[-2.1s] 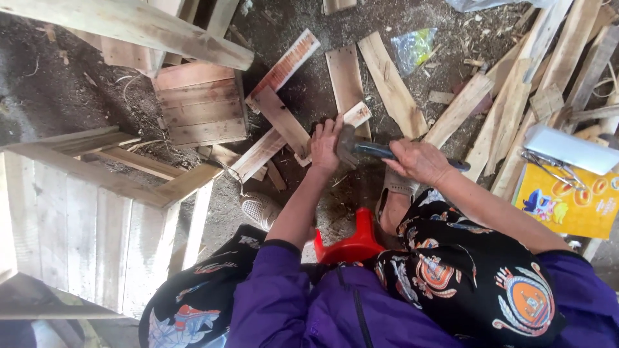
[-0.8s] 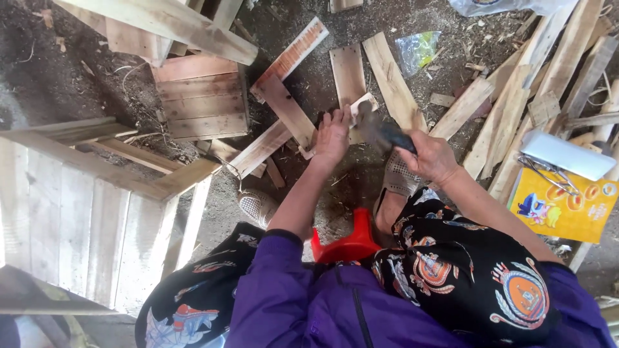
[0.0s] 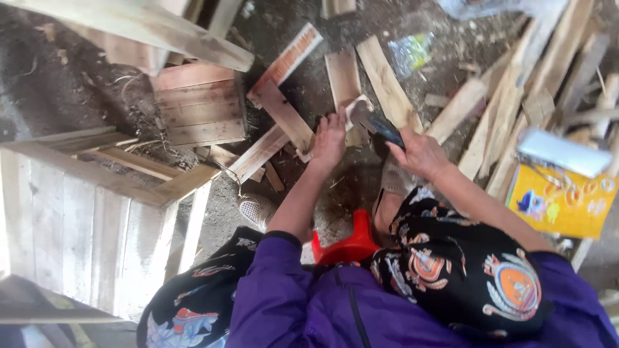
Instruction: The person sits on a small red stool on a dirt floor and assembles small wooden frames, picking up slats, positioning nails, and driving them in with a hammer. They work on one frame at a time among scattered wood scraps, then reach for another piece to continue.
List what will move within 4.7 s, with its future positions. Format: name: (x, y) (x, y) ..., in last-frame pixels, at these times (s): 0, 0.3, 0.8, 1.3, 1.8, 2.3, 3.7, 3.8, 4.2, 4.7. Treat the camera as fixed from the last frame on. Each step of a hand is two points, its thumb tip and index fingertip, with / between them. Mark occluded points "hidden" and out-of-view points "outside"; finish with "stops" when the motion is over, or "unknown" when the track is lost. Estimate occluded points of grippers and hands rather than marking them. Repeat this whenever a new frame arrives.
claw hammer with dark handle: (383, 129) (397, 117) (389, 117) (393, 132) (403, 130) (429, 138) (404, 127) (399, 127) (387, 130) (385, 132)
U-shaped frame of three wooden slats: (286, 115) (287, 114) (286, 115) (286, 114) (288, 114) (296, 87) (288, 72) (287, 71) (284, 67) (284, 67)
left hand: (340, 134)/(342, 108) (338, 135)/(341, 106) (340, 138)/(342, 108) (339, 138)/(342, 109) (341, 136)/(343, 108) (332, 136)/(354, 111) (321, 103)/(305, 120) (320, 104)/(305, 121) (312, 104)/(300, 117) (314, 102)/(305, 116)
right hand: (385, 148)/(400, 142) (400, 138)/(406, 140) (383, 133)/(394, 132) (393, 145)/(401, 128) (401, 143)/(418, 137) (428, 157)/(436, 162) (399, 146)/(406, 149) (396, 146)/(403, 148) (386, 148)/(395, 148) (387, 146)/(397, 133)

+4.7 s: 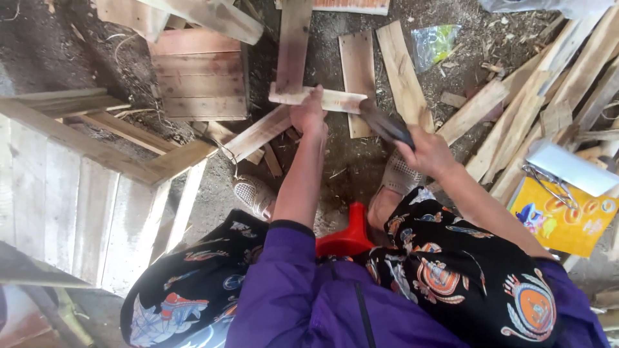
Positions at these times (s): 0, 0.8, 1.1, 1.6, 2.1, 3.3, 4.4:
claw hammer with dark handle: (392, 129) (384, 150) (392, 137) (388, 134) (379, 140) (383, 134) (382, 120)
left hand: (321, 87)/(309, 100) (321, 86)/(310, 98) (318, 94)/(303, 104) (313, 97)/(296, 109) (315, 94)/(299, 106) stops
right hand: (393, 144)/(405, 131) (390, 163)/(399, 150) (397, 154)/(405, 146) (394, 150)/(403, 146) (385, 156)/(397, 147) (385, 148)/(400, 135) (379, 136)/(395, 130)

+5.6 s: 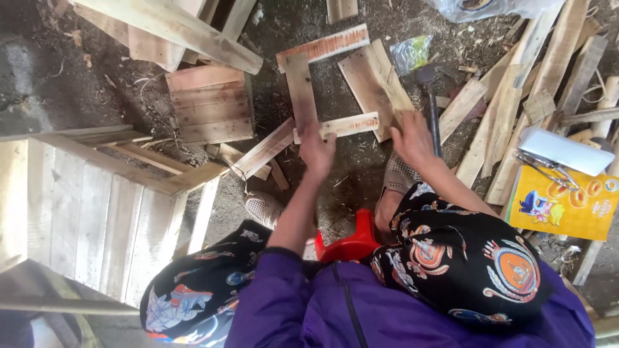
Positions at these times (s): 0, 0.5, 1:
long pale wooden plank: (394, 85) (393, 84) (408, 50)
short wide brownish wooden slat: (368, 94) (379, 76) (379, 76)
left hand: (335, 136)/(321, 125) (340, 142)/(331, 128) (367, 132)/(348, 117)
right hand: (390, 130)/(399, 119) (386, 114)/(393, 114) (418, 94)/(411, 98)

